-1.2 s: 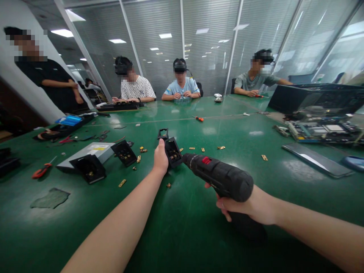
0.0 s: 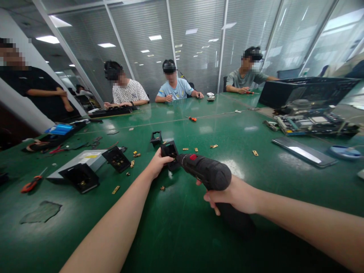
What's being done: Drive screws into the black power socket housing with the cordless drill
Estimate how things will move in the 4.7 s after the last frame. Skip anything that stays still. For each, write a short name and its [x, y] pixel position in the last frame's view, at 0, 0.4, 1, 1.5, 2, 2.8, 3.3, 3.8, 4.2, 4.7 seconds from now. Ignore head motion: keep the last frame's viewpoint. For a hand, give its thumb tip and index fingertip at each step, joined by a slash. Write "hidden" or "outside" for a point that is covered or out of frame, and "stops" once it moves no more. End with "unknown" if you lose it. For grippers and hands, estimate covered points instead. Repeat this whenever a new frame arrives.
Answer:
left hand: [173, 159]/[171, 149] [176, 158]/[172, 149] [174, 157]/[172, 151] [172, 157]/[171, 150] [171, 158]/[171, 150] [167, 146]/[171, 147] [168, 150]/[170, 148] [168, 154]/[169, 150] [162, 145]/[170, 148] [161, 145]/[169, 147]
right hand: [206, 201]/[209, 195] [204, 202]/[198, 186] [207, 204]/[202, 189] [205, 203]/[199, 188] [206, 201]/[204, 191] [202, 199]/[203, 190] [202, 199]/[203, 190] [202, 198]/[202, 190] [201, 204]/[200, 191] [201, 203]/[204, 190]

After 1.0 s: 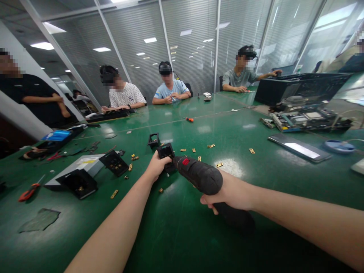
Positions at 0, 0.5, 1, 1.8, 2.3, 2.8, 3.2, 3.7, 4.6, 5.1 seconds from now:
left hand: [171, 159]/[169, 152] [169, 159]/[169, 152] [169, 160]/[168, 152] [164, 148]/[168, 149] [165, 152]/[168, 150] [165, 157]/[167, 152] [159, 148]/[167, 150] stops
right hand: [203, 205]/[199, 190] [202, 204]/[196, 189] [202, 202]/[200, 191] [198, 200]/[199, 191] [198, 200]/[199, 191] [198, 199]/[198, 190] [198, 205]/[197, 192] [197, 204]/[200, 191] [197, 204]/[198, 191] [202, 210]/[197, 195]

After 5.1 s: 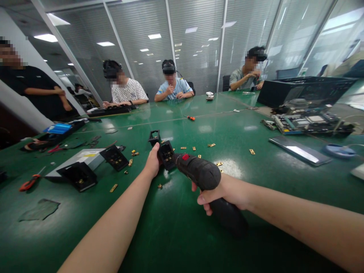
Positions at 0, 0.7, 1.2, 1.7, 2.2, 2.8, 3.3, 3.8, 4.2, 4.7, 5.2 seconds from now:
black cordless drill: [201, 171] [202, 171] [203, 170] [202, 171] [202, 171] [199, 172] [198, 172] [196, 174] [202, 174] [224, 154] [227, 146]
black power socket housing: [167, 155] [167, 155] [167, 155] [166, 155] [167, 154] [166, 154] [165, 154] [167, 155] [166, 156] [171, 155] [174, 154]
left hand: [158, 143]/[168, 145] [158, 143]/[168, 144] [158, 143]/[167, 145] [157, 143]/[168, 144] [158, 143]/[168, 144] [158, 143]/[167, 145] [158, 143]/[167, 146] [159, 144]/[167, 146] [159, 145]/[166, 149] [168, 149]/[166, 155] [173, 152]/[167, 155]
right hand: [199, 206]/[195, 192] [201, 205]/[198, 192] [200, 204]/[197, 191] [201, 206]/[197, 191] [200, 203]/[197, 191] [199, 206]/[197, 193] [198, 206]/[197, 195] [198, 208]/[193, 194] [200, 207]/[196, 190] [233, 176]/[216, 171] [232, 161]/[223, 166]

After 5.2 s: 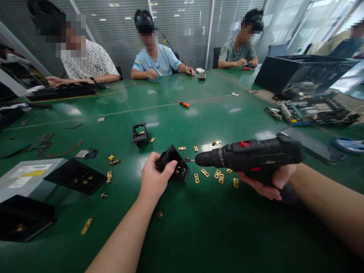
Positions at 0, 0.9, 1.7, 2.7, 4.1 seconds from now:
black cordless drill: [259, 158] [260, 160] [254, 170] [238, 230] [238, 236]
black power socket housing: [176, 165] [176, 164] [175, 166] [166, 166] [166, 166]
left hand: [174, 162]/[164, 166] [173, 161]/[164, 166] [175, 164]/[165, 166] [164, 162]/[168, 153] [163, 162]/[164, 154]
right hand: [276, 185]/[250, 184] [280, 192]/[250, 187] [286, 212]/[249, 193] outside/[229, 265] outside/[222, 247]

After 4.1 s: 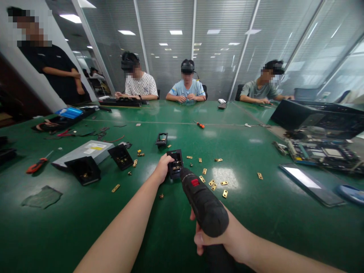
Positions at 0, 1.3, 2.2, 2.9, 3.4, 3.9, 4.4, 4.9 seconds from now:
right hand: [193, 246]/[196, 216] [193, 241]/[196, 224] [196, 243]/[195, 221] [199, 243]/[198, 222] [199, 241]/[199, 223] [198, 241]/[198, 223] [199, 240]/[200, 223] [197, 242]/[198, 223]

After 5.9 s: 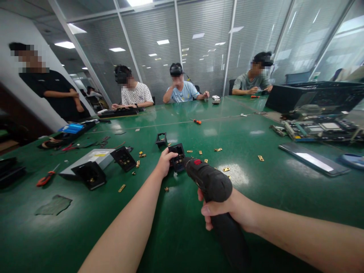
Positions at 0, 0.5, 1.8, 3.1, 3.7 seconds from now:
left hand: [178, 154]/[178, 149] [175, 148]/[178, 150] [171, 144]/[178, 149] stops
right hand: [202, 215]/[203, 202] [202, 215]/[201, 204] [200, 215]/[200, 204] [209, 219]/[200, 202] [208, 220]/[201, 203]

